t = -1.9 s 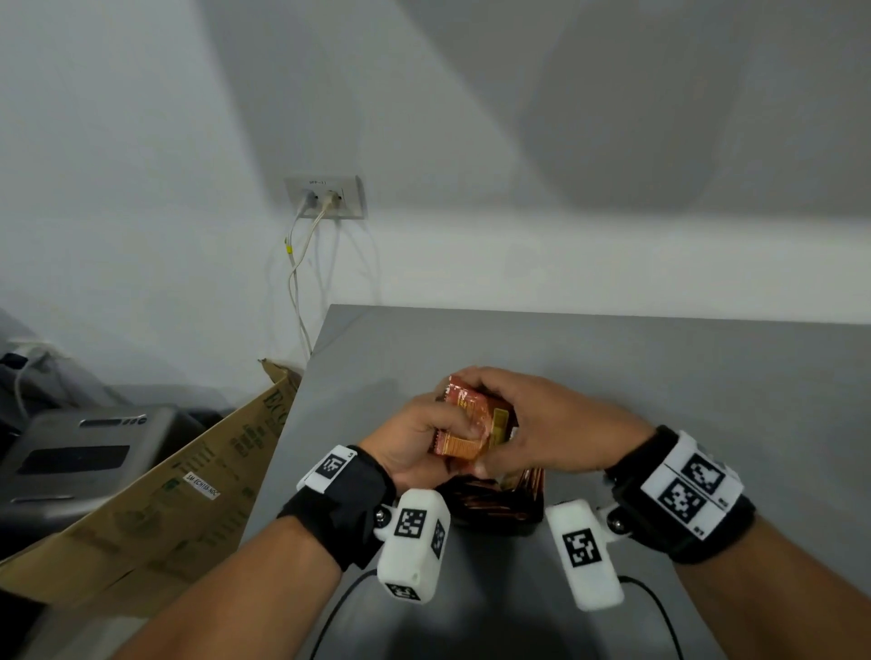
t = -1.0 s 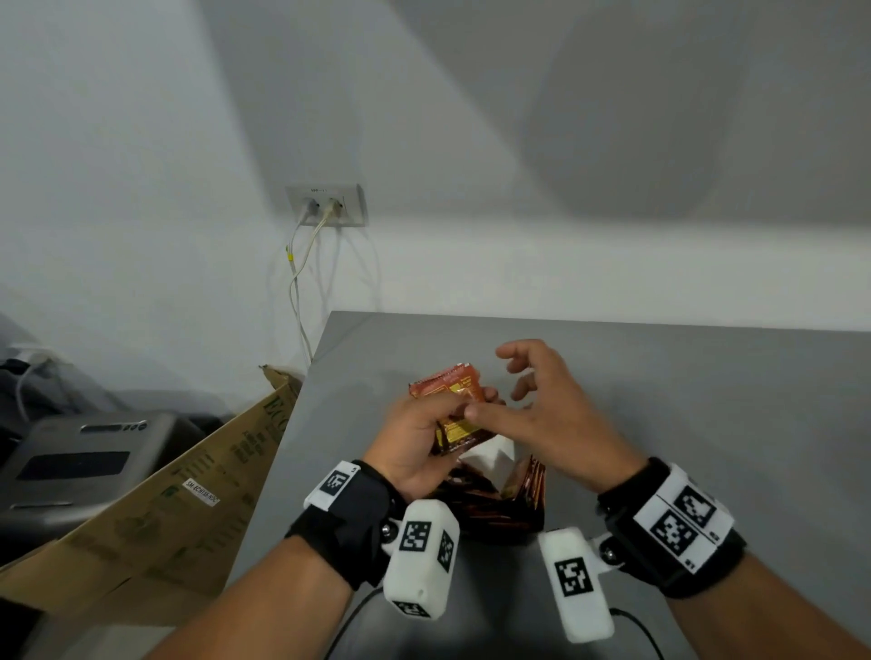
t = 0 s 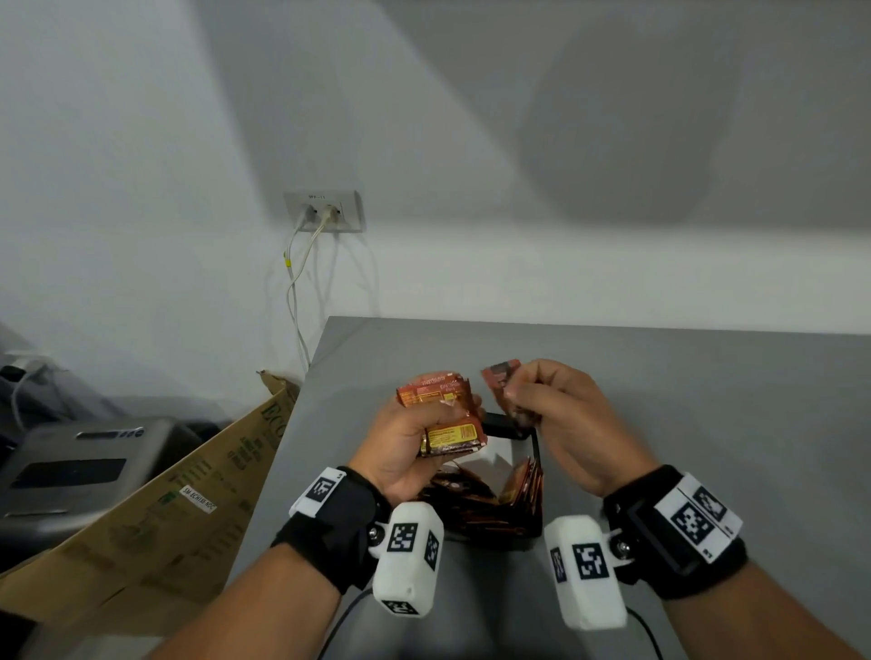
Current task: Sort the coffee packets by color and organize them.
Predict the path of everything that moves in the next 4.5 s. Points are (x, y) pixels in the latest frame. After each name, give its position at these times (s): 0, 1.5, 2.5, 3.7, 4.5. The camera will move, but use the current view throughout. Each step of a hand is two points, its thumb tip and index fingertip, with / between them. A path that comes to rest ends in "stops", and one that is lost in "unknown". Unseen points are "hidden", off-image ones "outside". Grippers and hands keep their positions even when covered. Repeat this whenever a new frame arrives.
stack of orange coffee packets: (442, 414) (448, 415) (428, 392) (446, 406) (439, 416)
left hand: (466, 418)/(466, 389) (478, 404)/(476, 374) (467, 402)/(452, 367) (467, 403)/(469, 375) (462, 378)/(475, 375)
right hand: (504, 396)/(514, 400) (490, 414)/(486, 405) (531, 390)/(530, 371) (514, 396)/(501, 374) (482, 422)/(467, 402)

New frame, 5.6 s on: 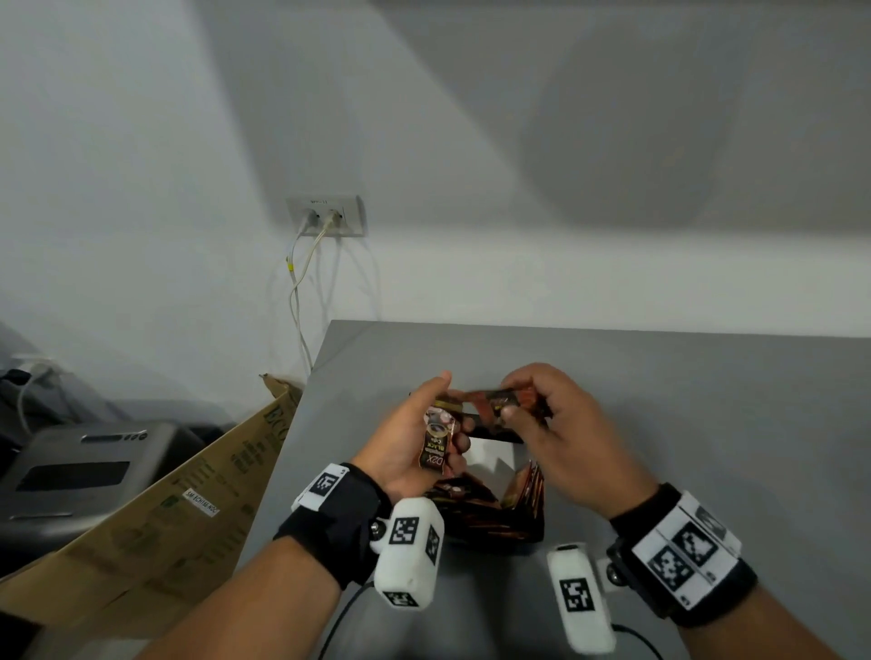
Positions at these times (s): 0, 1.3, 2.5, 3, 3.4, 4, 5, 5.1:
stack of orange coffee packets: (438, 433) (446, 410) (446, 398) (444, 402) (453, 413) (439, 397) (436, 434) (444, 438)
left hand: (457, 381)/(468, 397) (479, 422)/(479, 387) (469, 416)/(476, 387) (465, 412)/(480, 395) (482, 433)/(481, 406) (456, 407)/(450, 381) (447, 381)/(462, 409) (455, 396)/(453, 396)
right hand: (505, 409)/(497, 400) (506, 400)/(491, 380) (499, 403)/(486, 385) (510, 399)/(502, 379) (508, 406)/(494, 382) (517, 411)/(505, 383) (500, 423)/(499, 391) (485, 456)/(476, 423)

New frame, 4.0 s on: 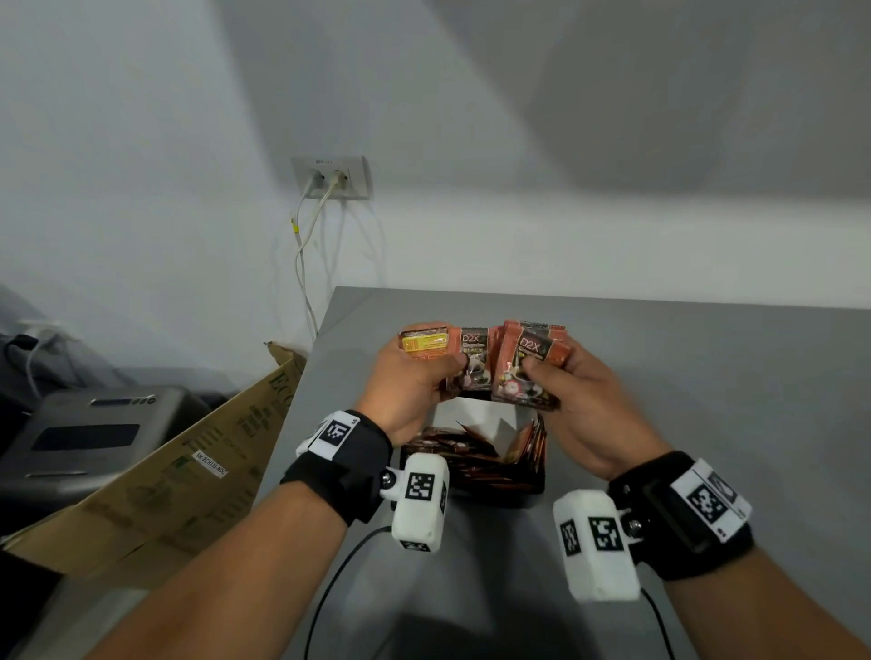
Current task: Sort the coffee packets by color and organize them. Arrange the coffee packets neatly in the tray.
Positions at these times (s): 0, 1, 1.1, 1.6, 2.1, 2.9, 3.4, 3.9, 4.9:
stack of orange coffee packets: (446, 354) (443, 388) (451, 392) (443, 368) (459, 386) (474, 392) (466, 400) (455, 379) (406, 384)
left hand: (463, 362)/(457, 338) (455, 337)/(468, 365) (462, 352)/(460, 352) (469, 379)/(476, 361) (463, 384)/(467, 368) (491, 387)/(505, 376) (484, 402)/(500, 374) (478, 391)/(473, 333) (423, 385)/(426, 362)
right hand: (523, 366)/(511, 339) (507, 375)/(506, 344) (492, 407)/(483, 375) (499, 384)/(489, 361) (511, 389)/(498, 365) (462, 463)/(462, 326) (457, 445)/(441, 345) (485, 366)/(474, 347) (535, 382)/(526, 387)

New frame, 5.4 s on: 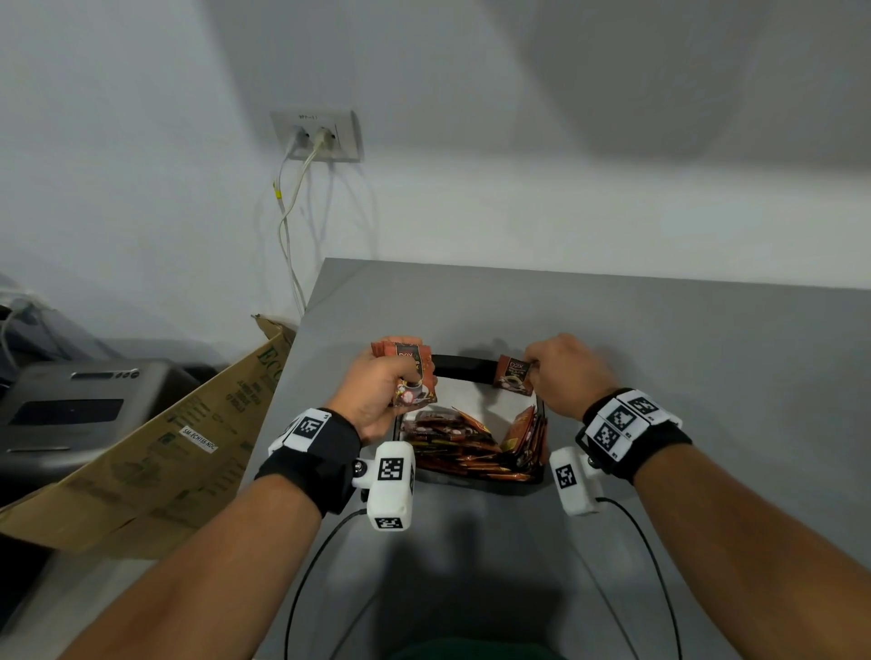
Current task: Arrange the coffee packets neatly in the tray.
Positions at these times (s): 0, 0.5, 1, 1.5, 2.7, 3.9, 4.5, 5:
stack of orange coffee packets: (407, 370) (407, 374) (440, 369) (385, 356) (381, 349) (392, 356) (365, 363) (367, 366)
orange-black coffee packet: hidden hidden hidden hidden (428, 340) (435, 363) hidden hidden
left hand: (414, 382)/(429, 351) (416, 388)/(427, 353) (454, 385)/(454, 339) (411, 355)/(404, 342) (417, 344)/(402, 327) (407, 366)/(407, 331) (381, 355)/(376, 338) (387, 363)/(386, 346)
right hand: (535, 367)/(528, 376) (535, 367)/(528, 373) (473, 343)/(467, 321) (494, 348)/(481, 353) (449, 326)/(441, 326) (437, 324)/(431, 311) (451, 350)/(438, 353) (455, 355)/(439, 360)

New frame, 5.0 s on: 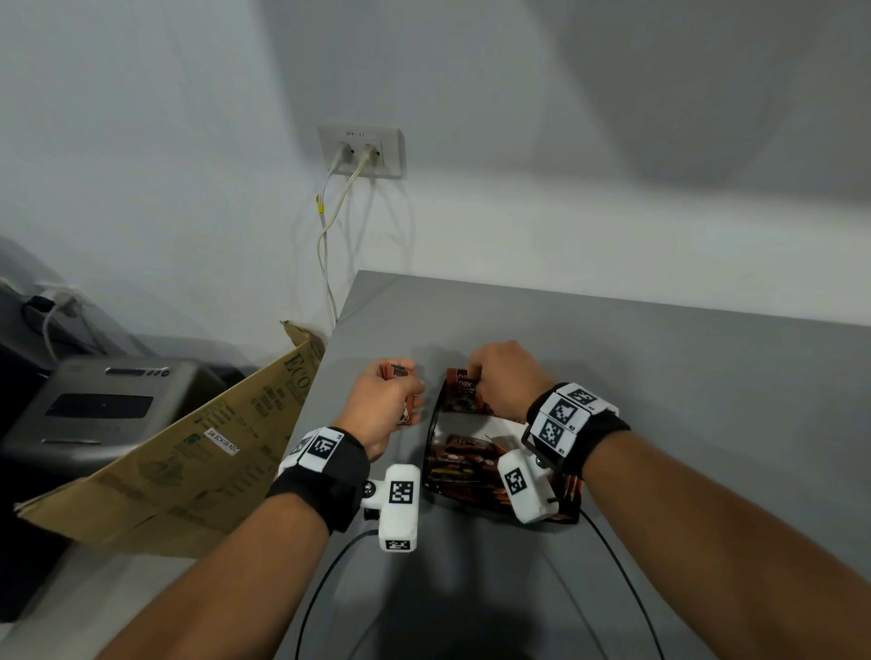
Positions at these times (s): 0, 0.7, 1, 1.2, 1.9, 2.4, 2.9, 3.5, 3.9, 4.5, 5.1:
stack of orange coffee packets: (401, 388) (443, 367) (420, 377) (419, 381) (424, 390) (460, 370) (446, 381) (451, 382) (442, 382) (434, 381) (442, 370)
orange-black coffee packet: hidden (481, 366) (515, 398) (513, 399) (512, 406) (512, 406) (512, 406) (512, 406) (512, 411) (508, 407) (510, 402)
orange-black coffee packet: hidden hidden hidden hidden hidden (555, 374) (556, 412) (550, 404) hidden hidden hidden
left hand: (421, 386)/(421, 368) (476, 376)/(472, 350) (444, 377)/(441, 360) (442, 384)/(438, 367) (430, 398)/(442, 370) (486, 369)/(480, 352) (467, 387)/(467, 368) (473, 390)/(472, 371) (464, 388)/(464, 369) (456, 391)/(455, 372) (453, 389)/(455, 354)
right hand: (489, 380)/(472, 384) (487, 352)/(482, 348) (530, 379)/(521, 381) (531, 388)/(521, 390) (527, 374)/(523, 365) (561, 368)/(554, 362) (567, 411)/(557, 404) (532, 410)/(532, 379) (518, 381)/(520, 385) (513, 401)/(517, 378) (517, 402)/(520, 385)

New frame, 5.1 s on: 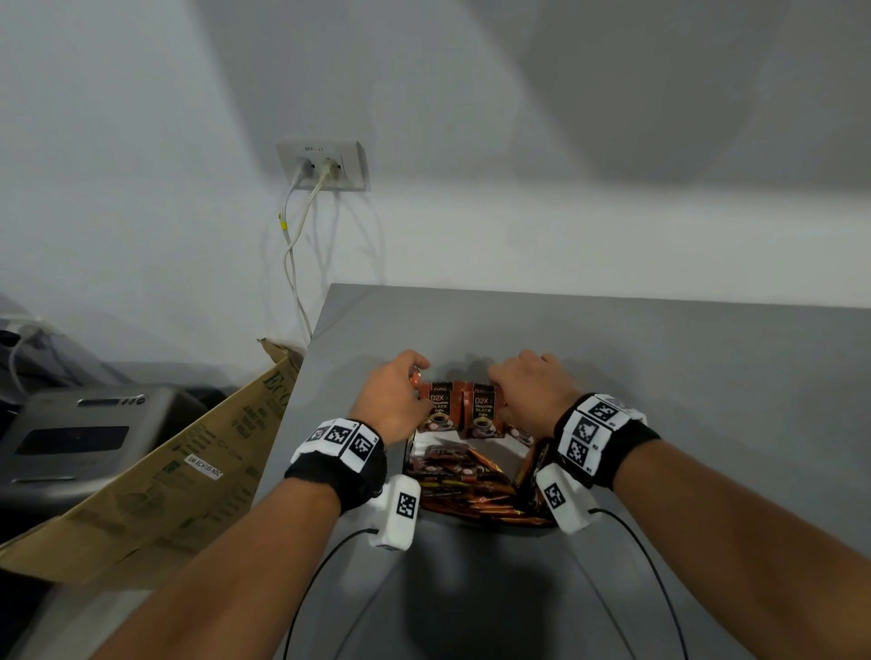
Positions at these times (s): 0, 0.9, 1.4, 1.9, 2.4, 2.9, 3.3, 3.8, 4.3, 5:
stack of orange coffee packets: (416, 381) (426, 383) (433, 382) (434, 382) (428, 375) (440, 360) (418, 385) (436, 393) (421, 370) (426, 393)
orange-black coffee packet: hidden hidden hidden hidden hidden (527, 360) (524, 419) (526, 429) (526, 429) hidden
left hand: (428, 400)/(429, 364) (431, 403)/(436, 364) (432, 399)/(446, 365) (423, 393)/(446, 365) (431, 389)/(445, 359) (460, 362)/(463, 339) (428, 396)/(435, 370) (453, 414)/(452, 376) (429, 372)/(438, 371) (430, 390)/(441, 383)
right hand: (493, 407)/(495, 390) (544, 398)/(534, 396) (512, 410)/(534, 412) (505, 395)/(511, 405) (501, 393)/(507, 400) (534, 350)/(525, 347) (542, 412)/(518, 414) (527, 392)/(524, 383) (509, 387)/(497, 394) (502, 398)/(494, 399)

